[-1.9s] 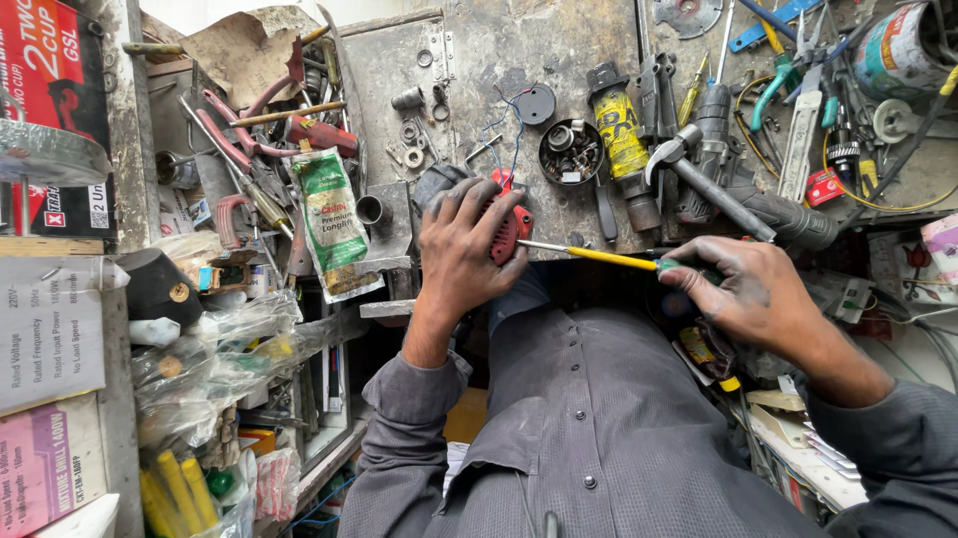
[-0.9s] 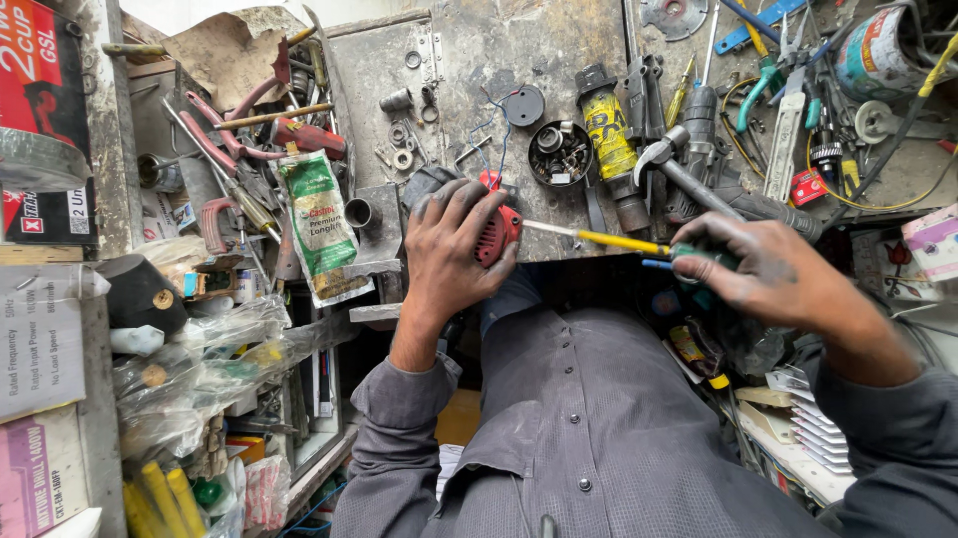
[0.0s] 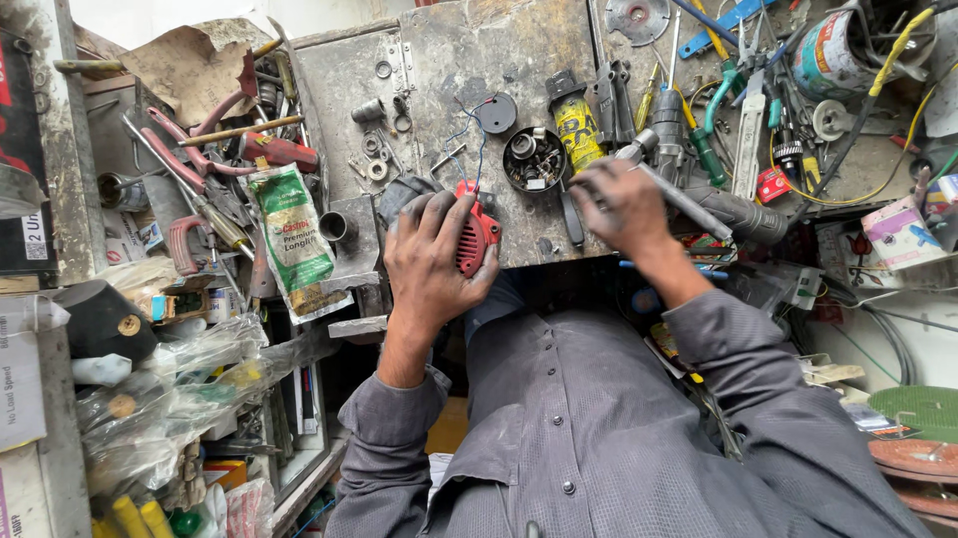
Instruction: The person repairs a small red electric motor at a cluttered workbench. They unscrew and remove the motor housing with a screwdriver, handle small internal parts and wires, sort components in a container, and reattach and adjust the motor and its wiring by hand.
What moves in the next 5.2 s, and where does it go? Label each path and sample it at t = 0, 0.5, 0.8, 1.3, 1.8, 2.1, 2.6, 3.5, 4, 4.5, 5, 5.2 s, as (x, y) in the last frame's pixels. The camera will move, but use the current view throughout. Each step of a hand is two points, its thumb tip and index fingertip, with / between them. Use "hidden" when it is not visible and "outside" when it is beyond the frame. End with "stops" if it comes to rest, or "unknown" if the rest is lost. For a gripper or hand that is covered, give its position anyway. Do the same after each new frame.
round black tin of small parts: (534, 158) (531, 158) (532, 157) (540, 176) (796, 181) (883, 253) (871, 214) (892, 166) stops
left hand: (491, 247)/(470, 194) (489, 245)/(468, 196) (486, 243)/(459, 194) (480, 246)/(456, 193) (473, 249)/(453, 197) (465, 248)/(446, 198) (469, 248)/(452, 200) (468, 251)/(450, 201) (471, 252)/(453, 202) (482, 253)/(463, 203) stops
right hand: (578, 192)/(582, 179) (537, 198)/(513, 177) (538, 203)/(519, 184) (549, 230)/(524, 205) (734, 232)/(752, 212) (812, 284)/(830, 269) (808, 247)/(823, 231) (848, 210)/(862, 186) (811, 216)/(826, 207) (824, 226)/(823, 212) (837, 217)/(833, 214) (823, 202)/(824, 201)

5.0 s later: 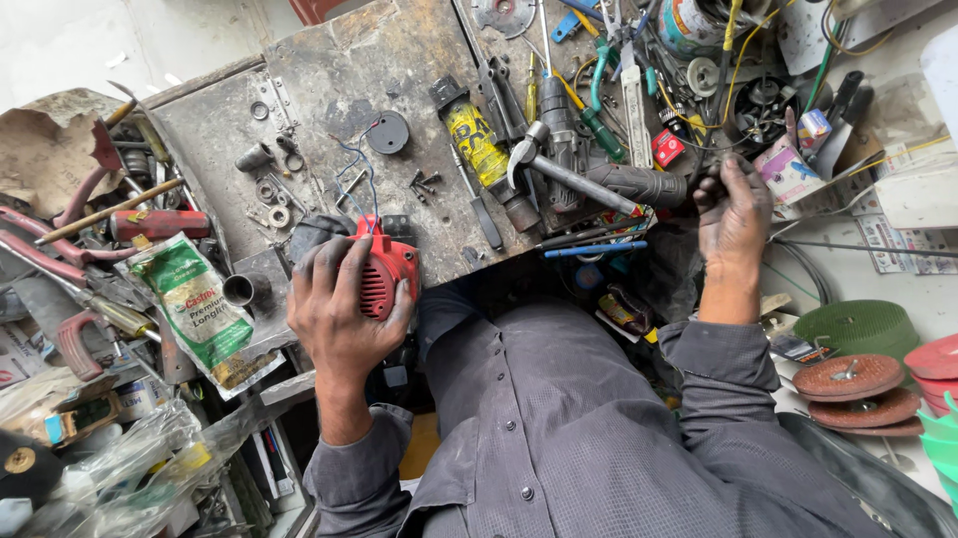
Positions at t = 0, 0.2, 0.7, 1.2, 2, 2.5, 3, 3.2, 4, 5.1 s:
red electric motor: (382, 273) (383, 275) (387, 273) (388, 273) (395, 265) (409, 255) (419, 238) (433, 239) (458, 222) (417, 216)
dark grey rag: (316, 233) (316, 233) (316, 233) (316, 233) (316, 233) (316, 233) (316, 233) (316, 233) (391, 243) (277, 210)
left hand: (401, 283)/(366, 237) (404, 282)/(368, 236) (411, 281)/(375, 235) (415, 279)/(379, 233) (412, 305)/(371, 225) (368, 298)/(452, 238) (419, 252)/(474, 221) (436, 242)/(501, 210) (376, 224)/(373, 218) (461, 226)/(410, 163)
right hand: (730, 164)/(726, 162) (715, 153)/(715, 152) (652, 165)/(653, 159) (650, 145)/(662, 128) (638, 201)/(640, 192) (605, 228)/(609, 217) (538, 257)/(532, 230) (507, 256)/(502, 184) (478, 253)/(486, 158) (513, 232)/(505, 185)

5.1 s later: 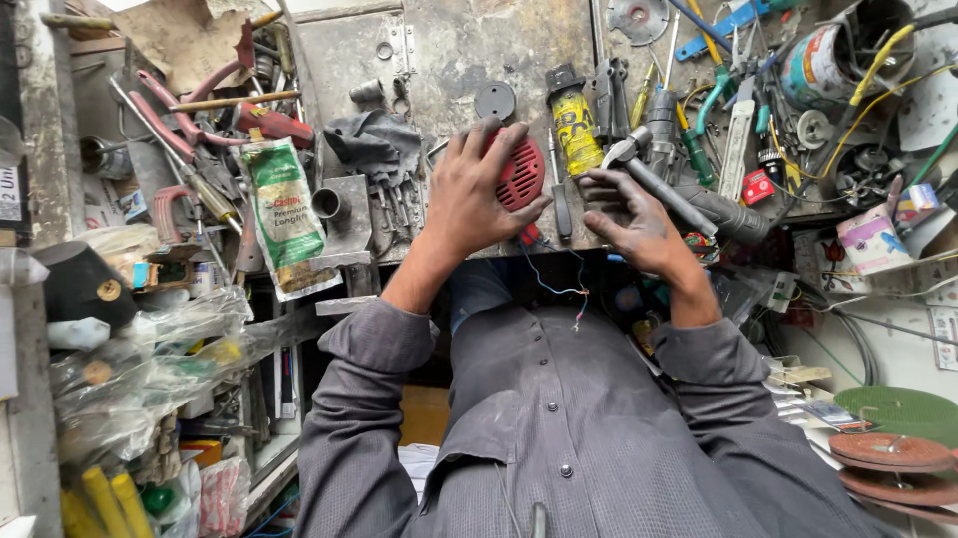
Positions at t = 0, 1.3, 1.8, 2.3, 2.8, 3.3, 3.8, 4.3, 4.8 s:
left hand: (547, 200)/(522, 126) (528, 284)/(557, 250) (540, 281)/(561, 250) (561, 272)/(556, 270) (565, 280)/(551, 279) (563, 301)/(577, 268) (536, 281)/(552, 272) (535, 276)/(548, 265) (545, 276)/(550, 270)
right hand: (586, 225)/(590, 180) (673, 255)/(667, 244) (706, 261)/(704, 251) (593, 321)/(591, 299) (600, 316)/(616, 288) (637, 311)/(609, 322) (552, 307)/(559, 294) (547, 278)/(550, 266) (570, 274)/(574, 261)

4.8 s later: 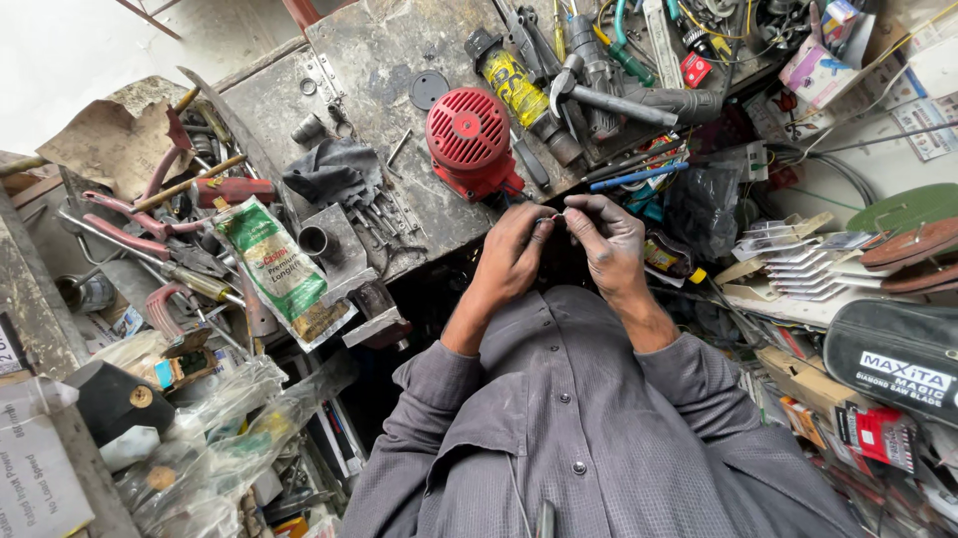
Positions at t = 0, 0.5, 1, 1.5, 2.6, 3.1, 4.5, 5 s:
yellow and grey wire lead: hidden hidden hidden hidden (734, 267) (636, 234) (605, 213) (615, 215)
left hand: (547, 222)/(549, 216) (529, 227)/(531, 221) (516, 225)/(517, 221) (511, 224)/(519, 229) (518, 210)/(525, 218) (512, 201)/(515, 201) (545, 216)/(543, 208) (543, 211)/(544, 206)
right hand: (569, 212)/(567, 200) (588, 206)/(587, 192) (627, 205)/(623, 210) (619, 197)/(624, 187) (763, 229)/(739, 243) (677, 200)/(663, 207) (562, 205)/(556, 195) (575, 200)/(562, 201)

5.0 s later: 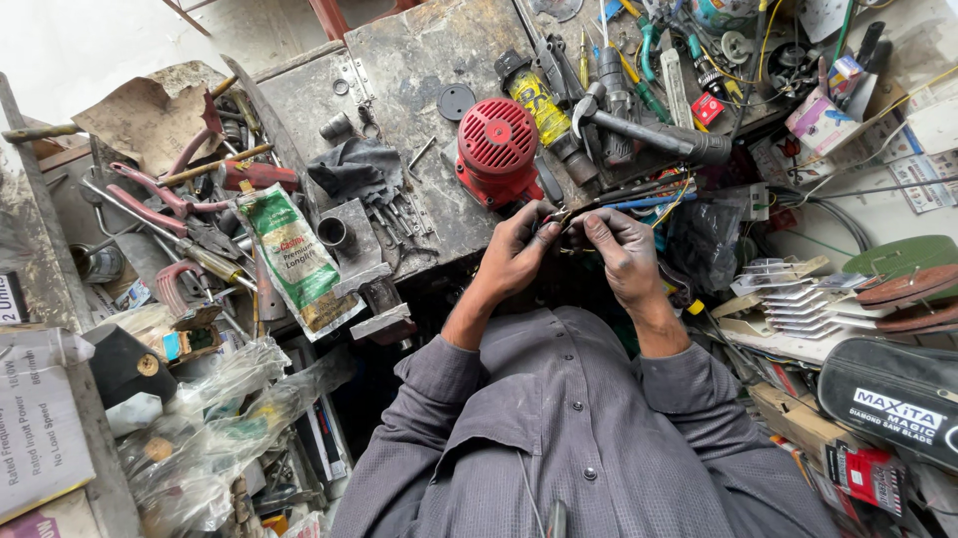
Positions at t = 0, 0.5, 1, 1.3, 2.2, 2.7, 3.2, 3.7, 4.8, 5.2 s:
left hand: (557, 226)/(557, 222) (560, 224)/(567, 223) (559, 229)/(567, 233) (561, 228)/(567, 232) (551, 223)/(560, 220) (551, 218)/(561, 222) (556, 216)/(564, 218) (566, 212)/(572, 208) (574, 217)/(580, 195) (568, 216)/(577, 205)
right hand: (588, 219)/(575, 219) (570, 222)/(575, 210) (571, 223)/(572, 211) (575, 219)/(575, 213) (583, 214)/(576, 210) (574, 210)/(580, 206) (577, 205)/(576, 202) (581, 214)/(582, 209) (578, 229)/(575, 212) (586, 221)/(589, 203)

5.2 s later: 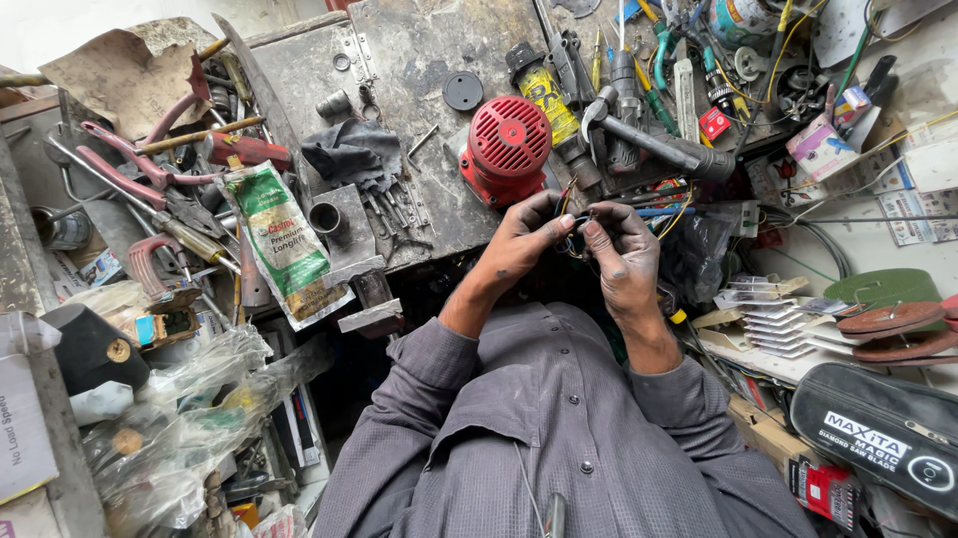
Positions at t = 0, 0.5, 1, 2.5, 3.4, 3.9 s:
yellow and grey wire lead: (636, 247) (635, 248) (634, 253) (628, 237) (630, 236) (633, 225)
left hand: (571, 221)/(579, 210) (569, 218)/(581, 215) (574, 219)/(583, 215) (570, 234)/(570, 224) (560, 223)/(561, 216) (551, 210)/(556, 194)
right hand: (588, 227)/(592, 209) (574, 233)/(585, 203) (577, 231)/(588, 208) (595, 245)/(608, 226) (593, 225)/(590, 210) (580, 204)/(583, 218)

